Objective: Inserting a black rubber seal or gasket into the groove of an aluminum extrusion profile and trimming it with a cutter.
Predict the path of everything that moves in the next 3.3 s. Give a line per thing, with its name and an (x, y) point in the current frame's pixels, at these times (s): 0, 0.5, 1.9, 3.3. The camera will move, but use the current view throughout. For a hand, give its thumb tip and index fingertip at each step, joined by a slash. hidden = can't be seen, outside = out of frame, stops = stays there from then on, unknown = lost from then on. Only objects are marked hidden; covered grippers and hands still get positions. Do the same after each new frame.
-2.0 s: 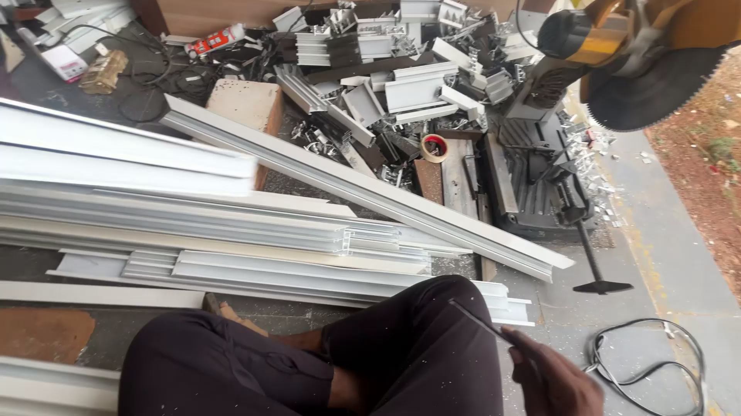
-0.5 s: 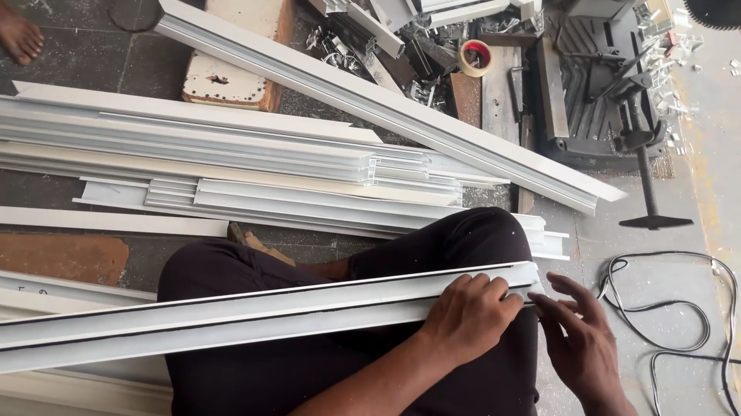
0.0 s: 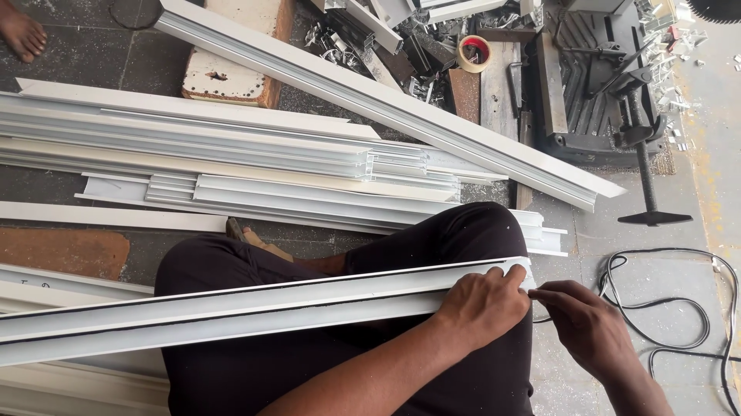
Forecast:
white aluminum profile with black seals: (232, 314) (229, 322) (254, 295) (187, 317)
black rubber seal strip: (533, 294) (536, 296) (402, 302) (377, 248)
left hand: (508, 295)/(495, 297) (507, 296)/(494, 298) (303, 312)/(274, 275) (351, 314)/(340, 317)
right hand: (544, 306)/(536, 293) (545, 308)/(534, 295) (548, 302)/(551, 288) (385, 330)/(391, 317)

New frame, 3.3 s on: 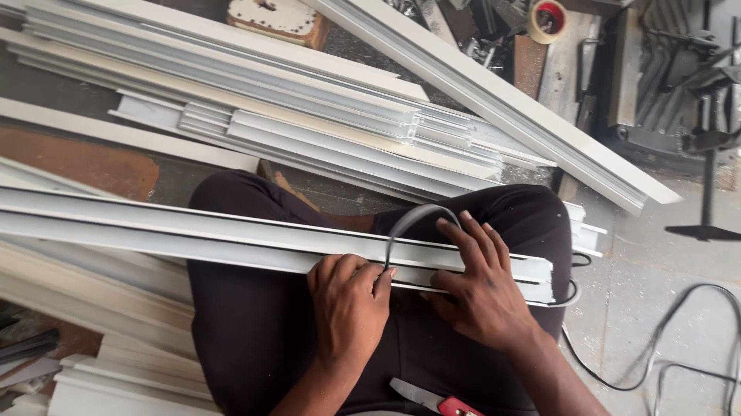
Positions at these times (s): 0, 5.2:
white aluminum profile with black seals: (237, 243) (320, 226)
left hand: (396, 271)/(384, 272) (465, 241)/(416, 242)

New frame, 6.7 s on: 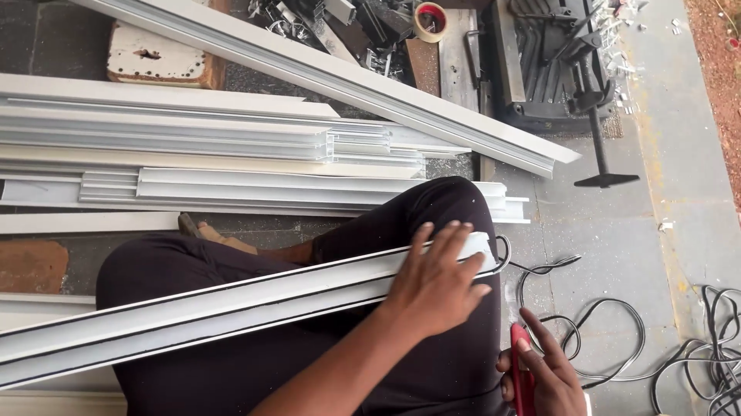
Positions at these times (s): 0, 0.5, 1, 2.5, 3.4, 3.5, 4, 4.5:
white aluminum profile with black seals: (208, 314) (277, 301) (273, 302) (247, 312) (261, 332) stops
black rubber seal strip: (505, 254) (533, 252) (526, 249) (522, 246) (544, 253) (547, 233) (546, 235) (518, 220)
red utility cutter: (522, 364) (507, 355) (503, 342) (495, 339) (422, 399) stops
left hand: (485, 289)/(477, 255) (518, 266)/(514, 259) (517, 264)/(510, 256) (516, 262)/(509, 258) (518, 265)/(526, 259) (485, 233)/(500, 231) (577, 255)/(589, 204) (353, 173)/(343, 195)
right hand: (521, 340)/(523, 315) (511, 315)/(506, 289) (504, 301)/(499, 275) (499, 303)/(500, 275) (525, 266)/(540, 237) (518, 273)/(557, 223) (564, 309)/(563, 310) (694, 280)/(688, 284)

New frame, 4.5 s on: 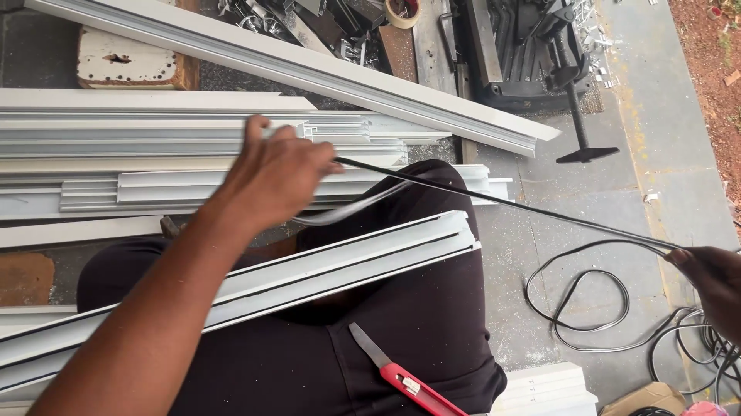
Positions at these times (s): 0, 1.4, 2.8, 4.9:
white aluminum profile with black seals: (214, 305) (174, 320) (88, 346) (145, 359)
black rubber seal strip: (498, 201) (468, 223) (316, 276) hidden
left hand: (326, 159)/(318, 182) (457, 227)/(457, 224) (168, 318)/(166, 301) (387, 294)/(347, 281)
right hand: (674, 253)/(669, 258) (468, 240)/(473, 216) (459, 275)/(466, 223) unknown

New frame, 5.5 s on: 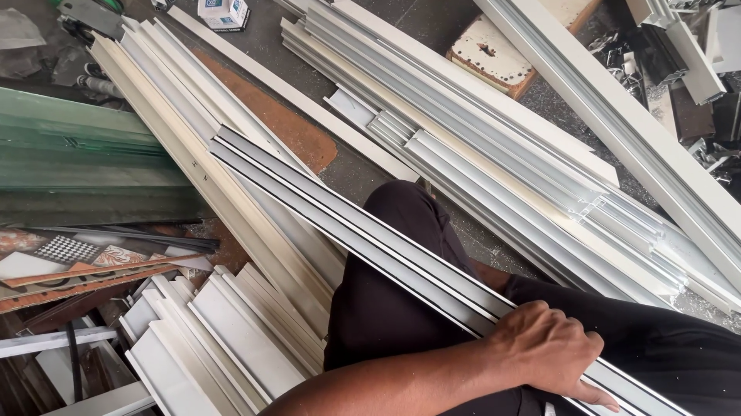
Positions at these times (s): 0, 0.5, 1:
white aluminum profile with black seals: (434, 283) (433, 266) (460, 276)
left hand: outside/(554, 353) (625, 399)/(587, 344) outside

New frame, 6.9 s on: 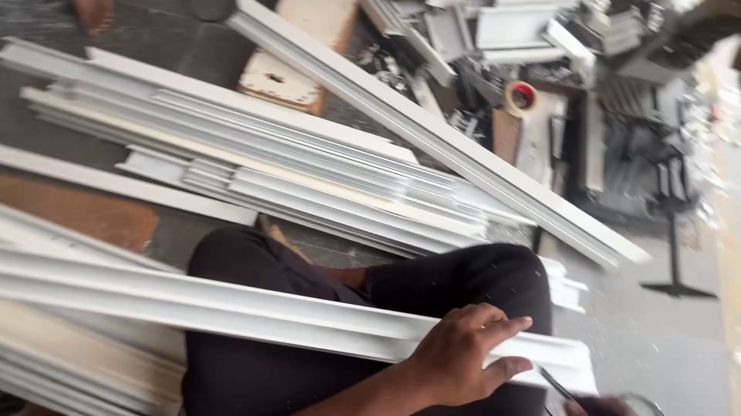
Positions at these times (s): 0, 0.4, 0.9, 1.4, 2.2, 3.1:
white aluminum profile: (272, 318) (322, 313) (329, 316) (322, 319) (341, 324) (321, 318)
black rubber seal strip: (558, 387) (567, 372) (601, 402) (601, 389) (444, 353) (394, 344)
left hand: (527, 381)/(528, 330) (529, 346)/(519, 341) (598, 399)/(590, 387) (574, 371)/(555, 375) (225, 337)/(249, 326) (182, 339)/(209, 322)
right hand: (574, 398)/(584, 398) outside/(545, 404) (594, 412)/(594, 403) (595, 401)/(595, 387) (624, 383)/(632, 374) (560, 378)/(573, 355)

